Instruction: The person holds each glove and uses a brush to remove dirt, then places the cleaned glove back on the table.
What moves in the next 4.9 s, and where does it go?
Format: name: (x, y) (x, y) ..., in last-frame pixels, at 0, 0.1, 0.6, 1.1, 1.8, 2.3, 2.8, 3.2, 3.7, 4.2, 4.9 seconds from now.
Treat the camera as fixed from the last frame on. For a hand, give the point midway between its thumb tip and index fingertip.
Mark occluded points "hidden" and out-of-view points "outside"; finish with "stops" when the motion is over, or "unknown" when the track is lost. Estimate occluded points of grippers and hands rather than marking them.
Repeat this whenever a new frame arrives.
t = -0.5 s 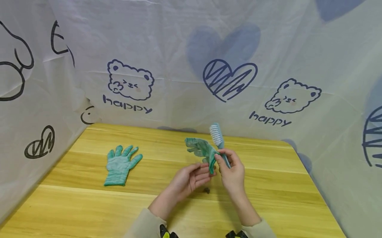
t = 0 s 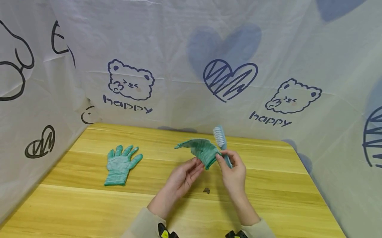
green knit glove: (201, 149) (202, 149) (202, 155) (198, 155) (195, 155) (186, 150) (180, 147) stops
light blue scrub brush: (224, 146) (223, 147) (216, 149) (215, 149) (214, 151) (212, 148) (198, 155) (202, 154) (207, 152) (207, 151) (204, 153)
left hand: (197, 157) (196, 157) (192, 155) (192, 153) (193, 153) (186, 150) (184, 149) stops
right hand: (216, 152) (216, 152) (209, 155) (208, 156) (207, 157) (213, 149) (199, 158) (202, 157) (207, 154) (206, 153) (204, 156)

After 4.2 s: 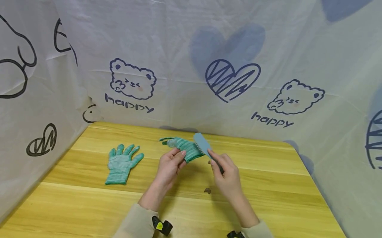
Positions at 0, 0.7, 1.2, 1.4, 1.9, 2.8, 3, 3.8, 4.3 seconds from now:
light blue scrub brush: (208, 151) (205, 154) (214, 149) (208, 152) (204, 154) (209, 153) (217, 150) (204, 154) (208, 153)
left hand: (185, 148) (185, 148) (183, 148) (184, 149) (188, 151) (188, 150) (186, 149) (189, 151) (190, 153)
right hand: (208, 154) (205, 156) (212, 152) (208, 155) (204, 157) (209, 155) (216, 152) (203, 157) (208, 155)

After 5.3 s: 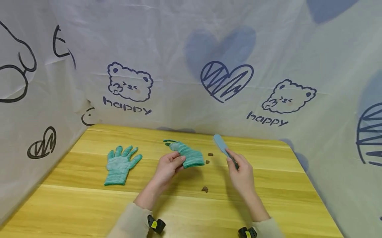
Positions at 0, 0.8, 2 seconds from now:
green knit glove: (187, 153) (163, 162) (155, 171)
light blue scrub brush: (226, 150) (246, 172) (248, 179)
left hand: (185, 154) (157, 158) (145, 172)
right hand: (224, 152) (244, 169) (242, 174)

